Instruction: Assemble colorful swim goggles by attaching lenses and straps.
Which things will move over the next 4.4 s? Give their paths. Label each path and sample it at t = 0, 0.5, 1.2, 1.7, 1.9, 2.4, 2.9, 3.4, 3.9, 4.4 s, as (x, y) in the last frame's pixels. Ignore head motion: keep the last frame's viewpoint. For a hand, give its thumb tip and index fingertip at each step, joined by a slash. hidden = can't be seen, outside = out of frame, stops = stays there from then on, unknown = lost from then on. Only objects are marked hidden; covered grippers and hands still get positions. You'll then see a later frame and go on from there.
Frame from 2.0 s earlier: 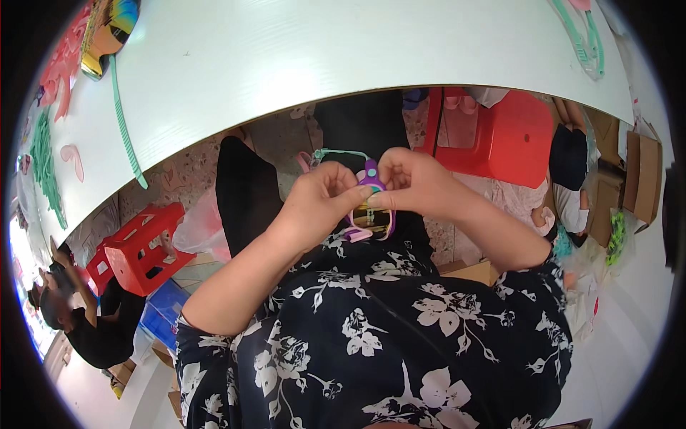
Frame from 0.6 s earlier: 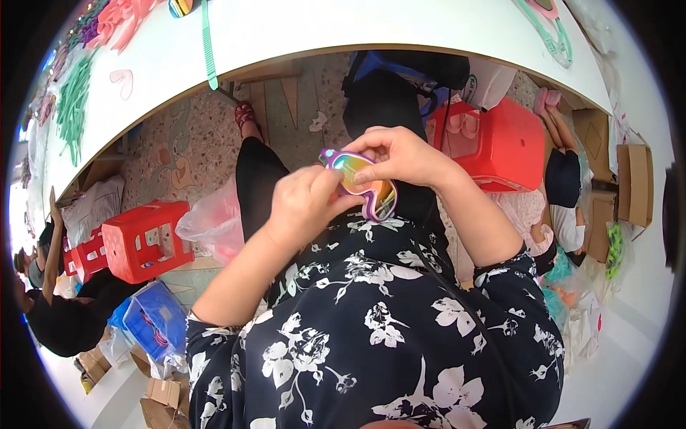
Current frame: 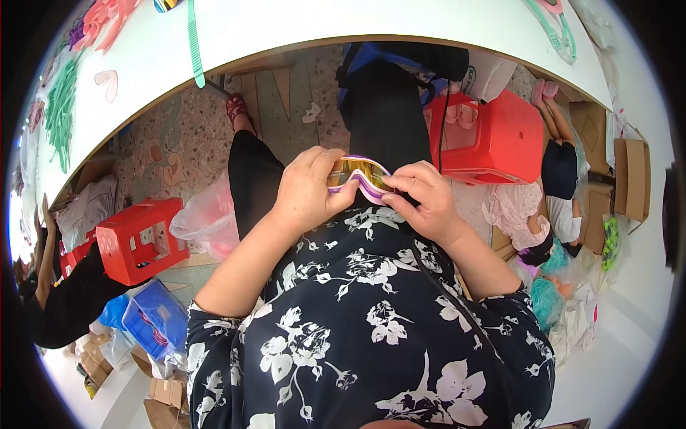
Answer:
purple swim goggles with mirrored lens: (358, 175) (362, 176) (369, 189) (367, 188) (367, 190) (371, 200) (369, 203) (365, 200) (365, 199) (369, 194)
left hand: (351, 183)/(342, 154) (352, 191)/(341, 153) (365, 193)/(349, 171) (362, 191)/(345, 180) (363, 195)/(346, 181) (367, 204)/(348, 192) (366, 208)/(349, 189) (365, 213)/(347, 181) (355, 217)/(347, 207) (359, 211)/(363, 193)
right hand: (386, 201)/(389, 180) (408, 173)/(403, 164) (387, 180)/(389, 168) (395, 205)/(393, 186) (390, 208)/(388, 192) (386, 217)/(390, 203) (384, 222)/(387, 205) (375, 221)/(374, 192) (375, 214)/(377, 194) (378, 213)/(380, 186)

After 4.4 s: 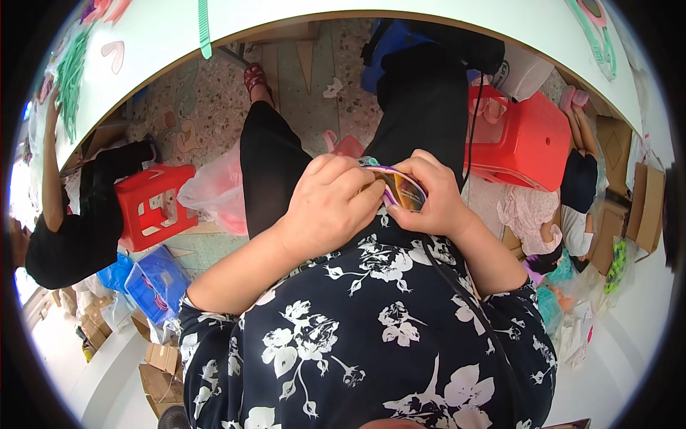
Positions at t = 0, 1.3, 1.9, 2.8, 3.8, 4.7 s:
purple swim goggles with mirrored lens: (386, 186) (377, 197) (382, 195) (384, 185) (380, 179) (379, 179)
left hand: (372, 202)/(379, 185) (374, 213)/(361, 176) (365, 225)/(361, 198) (383, 209)/(373, 163) (378, 182)/(369, 160) (380, 210)/(361, 166)
right hand: (393, 206)/(398, 178) (395, 214)/(396, 195) (392, 213)/(394, 186) (393, 205)/(395, 163) (385, 202)/(383, 161) (394, 201)/(390, 157)

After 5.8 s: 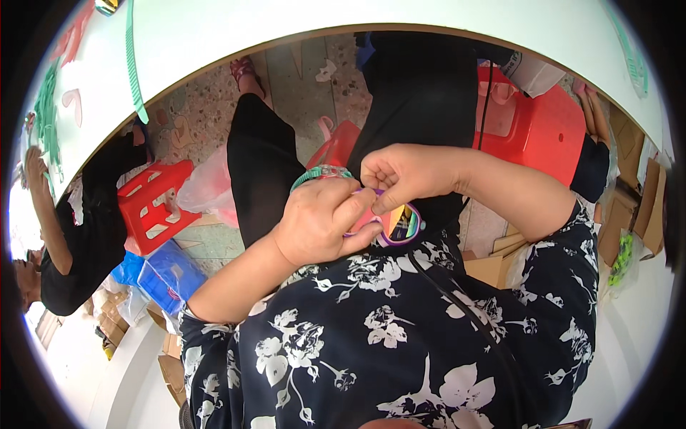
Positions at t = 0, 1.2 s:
purple swim goggles with mirrored lens: (383, 218) (367, 201)
left hand: (373, 231)/(370, 198) (371, 217)/(351, 173)
right hand: (378, 218)/(375, 202) (378, 218)/(370, 181)

